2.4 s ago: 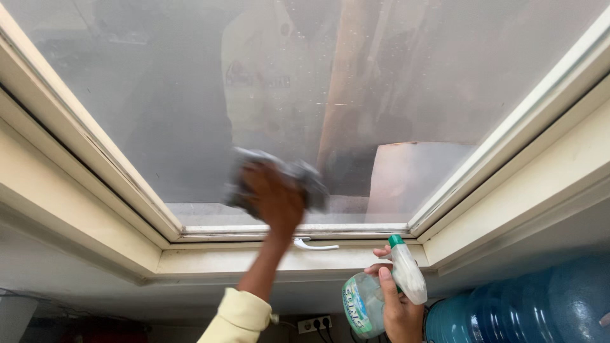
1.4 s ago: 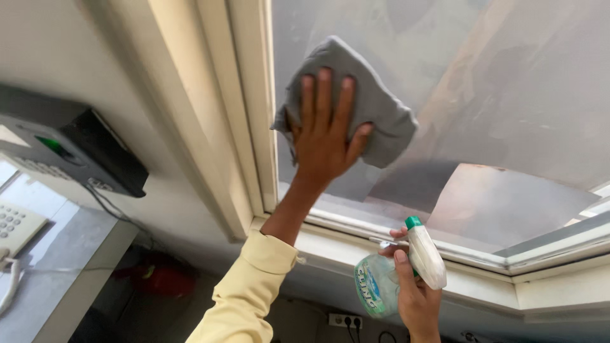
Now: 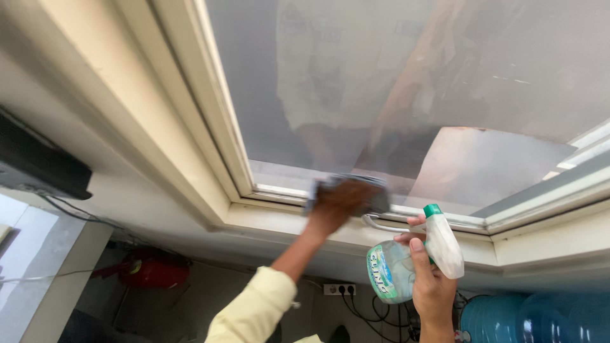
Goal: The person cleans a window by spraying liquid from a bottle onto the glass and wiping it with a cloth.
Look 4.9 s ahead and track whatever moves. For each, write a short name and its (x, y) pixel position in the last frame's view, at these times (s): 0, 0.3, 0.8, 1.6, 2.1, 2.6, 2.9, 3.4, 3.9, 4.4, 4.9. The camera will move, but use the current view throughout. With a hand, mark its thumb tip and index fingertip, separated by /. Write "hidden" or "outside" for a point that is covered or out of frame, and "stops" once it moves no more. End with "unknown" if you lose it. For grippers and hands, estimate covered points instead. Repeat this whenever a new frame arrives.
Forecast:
gray cleaning cloth: (349, 195) (325, 195) (436, 209) (472, 173) (448, 209) (359, 198) (465, 195) (371, 168) (340, 181) (342, 103) (244, 32)
clear Cling spray bottle with green nozzle: (410, 259) (449, 261) (504, 276) (504, 290) (466, 283) (447, 277) (465, 280) (456, 280) (426, 277) (387, 265) (315, 243)
left hand: (365, 200)/(371, 185) (344, 186)/(307, 179) (429, 217)/(461, 205) (477, 190)/(506, 176) (448, 220)/(479, 212) (391, 206)/(387, 179) (464, 203)/(504, 200) (410, 177)/(406, 149) (371, 186)/(364, 159) (376, 136)/(380, 102) (282, 93)/(276, 55)
right hand: (413, 241)/(420, 213) (454, 244)/(460, 218) (509, 259)/(516, 236) (507, 270)/(514, 246) (469, 269)/(475, 250) (452, 264)/(461, 245) (473, 263)/(478, 240) (458, 262)/(463, 235) (428, 259)/(433, 233) (392, 245)/(402, 212) (315, 224)/(328, 189)

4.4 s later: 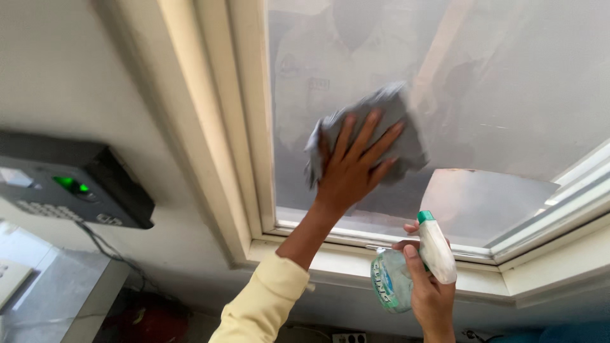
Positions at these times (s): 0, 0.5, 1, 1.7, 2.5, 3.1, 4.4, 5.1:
gray cleaning cloth: (368, 136) (304, 85) (308, 148) (304, 159) (313, 186) (394, 162) (388, 132) (400, 185)
clear Cling spray bottle with green nozzle: (408, 267) (348, 247) (328, 223) (316, 224) (347, 246) (429, 250) (483, 242) (443, 266)
left hand: (394, 163)/(399, 136) (325, 127)/(330, 101) (308, 162)/(309, 158) (299, 185)/(322, 182) (326, 204)/(350, 187) (407, 173)/(427, 152) (412, 153)/(415, 126) (413, 197)/(433, 178)
right hand: (411, 249)/(417, 223) (349, 230)/(358, 203) (329, 204)/(341, 178) (316, 203)/(332, 177) (353, 219)/(363, 192) (431, 224)/(438, 202) (483, 224)/(487, 204) (447, 241)/(448, 223)

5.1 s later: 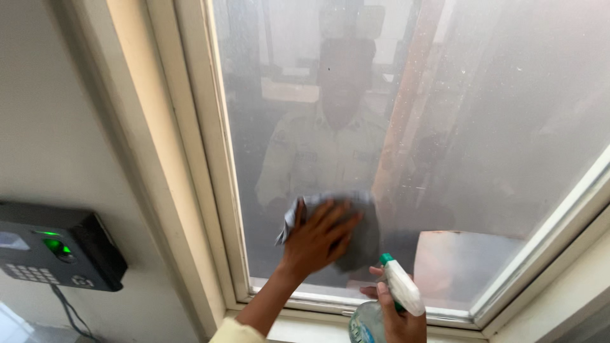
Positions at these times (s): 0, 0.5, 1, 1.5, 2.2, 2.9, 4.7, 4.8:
gray cleaning cloth: (334, 229) (326, 259) (334, 254) (386, 99) (454, 188) (502, 162) (594, 91) outside
clear Cling spray bottle with green nozzle: (383, 309) (392, 309) (405, 312) (401, 308) (438, 313) (478, 314) (513, 314) (516, 316)
left hand: (348, 240)/(360, 220) (337, 272)/(353, 253) (364, 267)/(360, 238) (393, 129)/(381, 88) (451, 203)/(482, 178) (498, 192)/(533, 161) outside (609, 162)/outside
right hand: (383, 282)/(385, 264) (395, 283)/(399, 267) (405, 283)/(409, 268) (400, 284)/(402, 267) (439, 286)/(442, 269) (479, 283)/(481, 265) (521, 288)/(522, 273) (526, 289)/(527, 274)

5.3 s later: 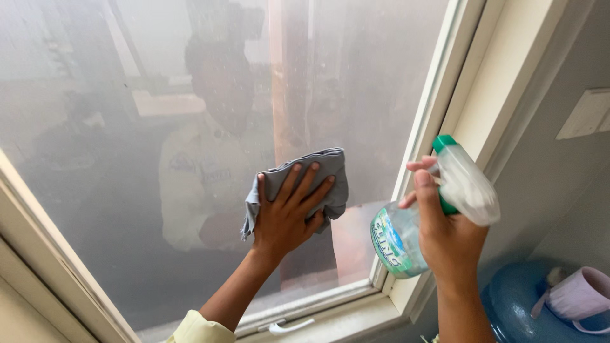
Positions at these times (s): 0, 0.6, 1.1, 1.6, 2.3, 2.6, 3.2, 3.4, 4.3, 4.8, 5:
gray cleaning cloth: (297, 191) (305, 123) (309, 115) (305, 113) (273, 196) (240, 305) (285, 292) (277, 305) (276, 300) stops
clear Cling spray bottle with green nozzle: (424, 215) (412, 190) (416, 191) (417, 178) (377, 228) (337, 273) (322, 278) (326, 283) (314, 323) (303, 321) (303, 314)
left hand: (319, 209)/(330, 180) (338, 145)/(337, 103) (346, 129)/(338, 88) (344, 129)/(337, 87) (286, 214)/(296, 198) (257, 305)/(259, 291) (302, 305)/(294, 292) (315, 317)/(297, 304) (287, 304)/(284, 282) (285, 294)/(278, 292) (278, 279)/(280, 298)
right hand: (420, 173)/(423, 154) (412, 131)/(409, 126) (420, 135)/(411, 140) (422, 111)/(417, 121) (365, 185)/(364, 175) (322, 235)/(319, 228) (307, 243)/(305, 236) (310, 250)/(308, 242) (308, 309)/(293, 307) (301, 307)/(290, 309) (297, 302)/(289, 301)

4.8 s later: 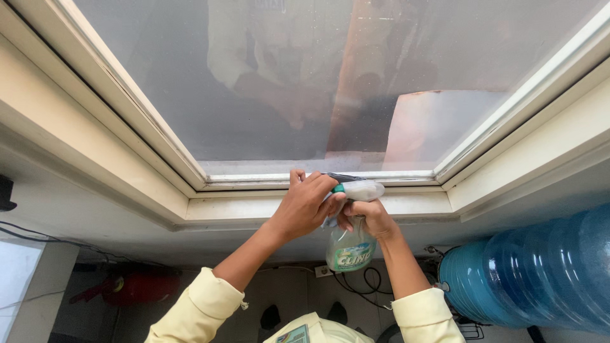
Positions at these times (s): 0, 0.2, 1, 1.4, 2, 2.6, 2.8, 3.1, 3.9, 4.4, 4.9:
gray cleaning cloth: (335, 200) (335, 200) (335, 200) (335, 200) (335, 200) (335, 200) (341, 205) (346, 206) outside outside outside
clear Cling spray bottle with green nozzle: (353, 226) (353, 220) (354, 221) (353, 222) (358, 219) (439, 213) (487, 201) (591, 170) outside outside outside
left hand: (341, 196)/(333, 192) (338, 180)/(333, 199) (332, 176)/(329, 200) (338, 188)/(335, 190) (328, 172)/(327, 200) (329, 174)/(331, 193) (340, 212)/(337, 188) (325, 208)/(336, 189) outside outside outside
right hand: (352, 212)/(339, 211) (347, 206)/(339, 203) (346, 209)/(335, 203) (346, 209)/(337, 204) (342, 206)/(333, 201) (457, 185)/(461, 176) (530, 162)/(531, 153) outside outside outside outside

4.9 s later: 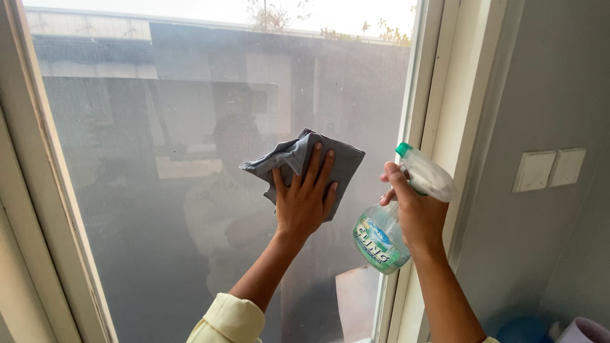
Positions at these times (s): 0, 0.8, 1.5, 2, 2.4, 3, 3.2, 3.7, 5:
gray cleaning cloth: (307, 171) (287, 287) outside outside outside (268, 340) stops
clear Cling spray bottle with green nozzle: (398, 214) (380, 237) (344, 282) (325, 306) (323, 320) (315, 340) outside outside (327, 319)
left hand: (333, 184)/(330, 153) (292, 305)/(302, 286) outside outside (297, 339)/(289, 340) (281, 314)/(276, 295) (281, 311)/(279, 294) (277, 297)/(281, 319) (258, 289)/(271, 322)
right hand: (391, 166)/(393, 168) (369, 189)/(368, 192) (339, 239)/(332, 250) (329, 259)/(311, 272) (326, 268)/(307, 284) (318, 281)/(293, 306) (311, 290)/(287, 319) (306, 298)/(287, 325) (332, 299)/(321, 291)

